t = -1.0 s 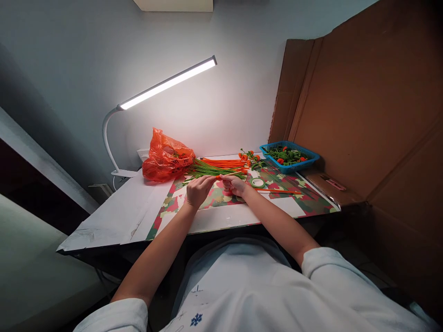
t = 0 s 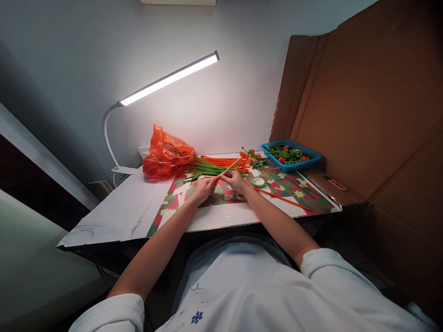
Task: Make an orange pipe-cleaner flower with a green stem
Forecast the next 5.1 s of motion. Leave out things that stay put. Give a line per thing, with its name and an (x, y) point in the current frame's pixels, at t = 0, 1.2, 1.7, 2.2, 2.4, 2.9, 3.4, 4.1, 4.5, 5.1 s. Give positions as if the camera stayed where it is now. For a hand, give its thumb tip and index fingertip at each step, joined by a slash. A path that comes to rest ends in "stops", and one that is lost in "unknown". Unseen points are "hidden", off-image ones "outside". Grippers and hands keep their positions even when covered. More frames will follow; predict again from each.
wooden stick: (224, 172) (226, 172) (221, 171) (222, 171) (224, 173) (224, 174) (222, 176) (217, 189) (219, 183) (220, 173)
orange pipe cleaner: (264, 192) (263, 190) (263, 191) (262, 190) (262, 190) (262, 190) (261, 190) (256, 188) stops
left hand: (218, 179)/(220, 180) (219, 177)/(217, 187) (216, 174)/(211, 184) (216, 178)/(209, 187) (213, 178)/(205, 187) (216, 183)/(211, 189) (218, 180)/(214, 189) (215, 191)/(208, 196) (216, 184)/(212, 191) (215, 177)/(217, 178)
right hand: (216, 177)/(219, 179) (214, 181)/(218, 180) (218, 171)/(219, 176) (219, 176)/(219, 178) (219, 179)/(218, 180) (219, 182)/(219, 183) (217, 185)/(216, 185) (217, 187)/(222, 185) (217, 180)/(222, 182) (215, 181)/(220, 183)

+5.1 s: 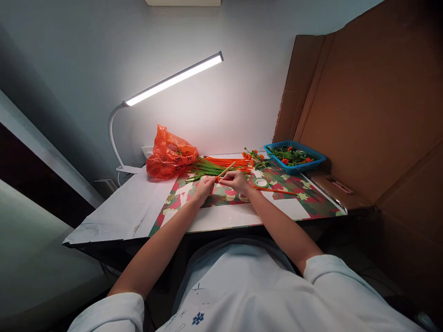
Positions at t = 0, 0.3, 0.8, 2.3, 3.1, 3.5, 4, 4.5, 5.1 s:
wooden stick: (222, 173) (222, 175) (221, 182) (220, 174) (221, 188) (221, 185) (219, 179) (220, 175) (221, 174)
left hand: (217, 178)/(220, 179) (217, 176)/(215, 184) (219, 180)/(216, 187) (215, 178)/(214, 176) (222, 189)/(212, 195) (220, 187)/(214, 194) (218, 183)/(218, 186) (217, 180)/(217, 183) (218, 176)/(214, 184)

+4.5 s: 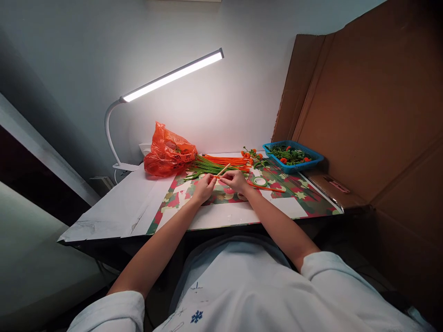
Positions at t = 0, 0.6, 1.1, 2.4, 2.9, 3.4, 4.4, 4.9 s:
wooden stick: (219, 173) (220, 173) (222, 179) (219, 181) (222, 182) (221, 183) (220, 181) (219, 177)
orange pipe cleaner: (249, 184) (249, 186) (248, 187) (248, 187) (248, 196) (248, 196) (246, 198) (243, 193)
left hand: (216, 179)/(216, 182) (217, 175)/(213, 182) (220, 179)/(215, 187) (218, 182)/(214, 187) (222, 184)/(216, 189) (221, 190)/(217, 188) (220, 185)/(216, 189) (218, 180)/(218, 179)
right hand: (218, 180)/(221, 183) (219, 183)/(222, 183) (220, 187)/(221, 187) (224, 181)/(219, 185) (221, 184)/(223, 185) (221, 187)/(220, 187) (222, 183)/(219, 184) (220, 179)/(220, 172)

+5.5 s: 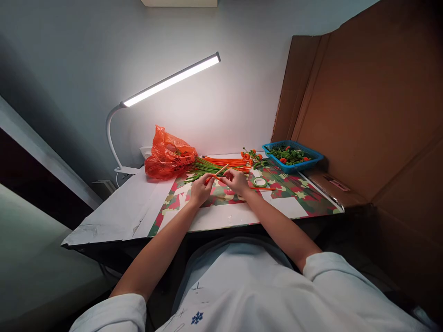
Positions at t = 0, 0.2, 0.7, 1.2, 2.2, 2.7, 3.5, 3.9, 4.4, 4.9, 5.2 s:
wooden stick: (218, 172) (216, 173) (219, 175) (220, 177) (216, 182) (216, 175) (221, 186) (219, 181) (216, 173) (222, 187) (221, 189)
orange pipe cleaner: (239, 188) (239, 188) (238, 188) (239, 189) (237, 187) (233, 188) (223, 186) (220, 182) (218, 177) (221, 187) (220, 189)
left hand: (213, 178)/(215, 179) (214, 177)/(214, 178) (217, 179)/(216, 182) (218, 180)/(214, 184) (216, 184)/(212, 188) (214, 178)/(211, 184) (219, 190)/(213, 193) (216, 183)/(212, 187) (215, 174)/(209, 182) (219, 186)/(212, 191) (219, 190)/(212, 193)
right hand: (219, 177)/(225, 179) (218, 177)/(220, 184) (220, 178)/(226, 185) (221, 181)/(226, 186) (217, 184)/(220, 187) (214, 184)/(214, 186) (222, 182)/(224, 183) (219, 180)/(222, 183) (219, 176)/(221, 183) (222, 186)/(225, 189) (222, 189)/(226, 189)

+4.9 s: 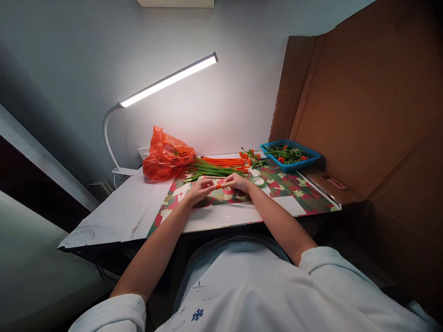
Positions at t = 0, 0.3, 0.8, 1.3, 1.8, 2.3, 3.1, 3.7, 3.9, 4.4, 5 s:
wooden stick: (221, 186) (220, 189) (219, 188) (216, 180) (214, 173) (220, 183) (218, 178) (217, 181) (216, 178) (214, 173) (221, 188)
orange pipe cleaner: (219, 186) (219, 189) (219, 188) (219, 184) (214, 173) (219, 184) (216, 179) (217, 181) (216, 180) (213, 174) (219, 188)
left hand: (218, 186)/(211, 191) (218, 190)/(210, 193) (217, 188)/(211, 193) (213, 181)/(209, 186) (210, 176)/(205, 182) (215, 184)/(210, 190) (212, 181)/(209, 185) (214, 183)/(212, 186) (212, 181)/(210, 184) (209, 173)/(206, 183) (218, 188)/(209, 192)
right hand: (221, 186)/(224, 188) (221, 188)/(225, 188) (220, 186)/(223, 187) (219, 182)/(218, 184) (218, 178)/(218, 184) (221, 179)/(231, 180) (223, 176)/(231, 182) (221, 183)/(228, 187) (221, 182)/(229, 186) (220, 174)/(226, 180) (222, 180)/(235, 179)

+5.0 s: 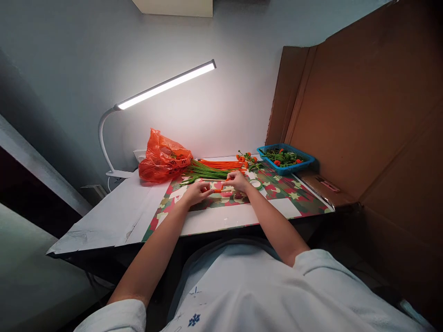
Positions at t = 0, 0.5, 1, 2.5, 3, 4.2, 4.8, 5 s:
wooden stick: (218, 191) (215, 182) (212, 176) (215, 187) (214, 177) (215, 180) (217, 179) (218, 185)
orange pipe cleaner: (217, 191) (215, 183) (212, 177) (215, 187) (213, 178) (215, 180) (216, 180) (217, 185)
left hand: (216, 191)/(206, 195) (212, 183)/(207, 189) (208, 178)/(205, 186) (213, 187)/(206, 195) (209, 179)/(204, 190) (211, 182)/(205, 192) (210, 182)/(205, 191) (212, 186)/(203, 195)
right hand: (219, 183)/(232, 182) (221, 183)/(228, 186) (216, 183)/(224, 187) (218, 189)/(226, 192) (216, 181)/(225, 186) (219, 179)/(220, 182) (220, 177)/(223, 181) (220, 178)/(227, 181)

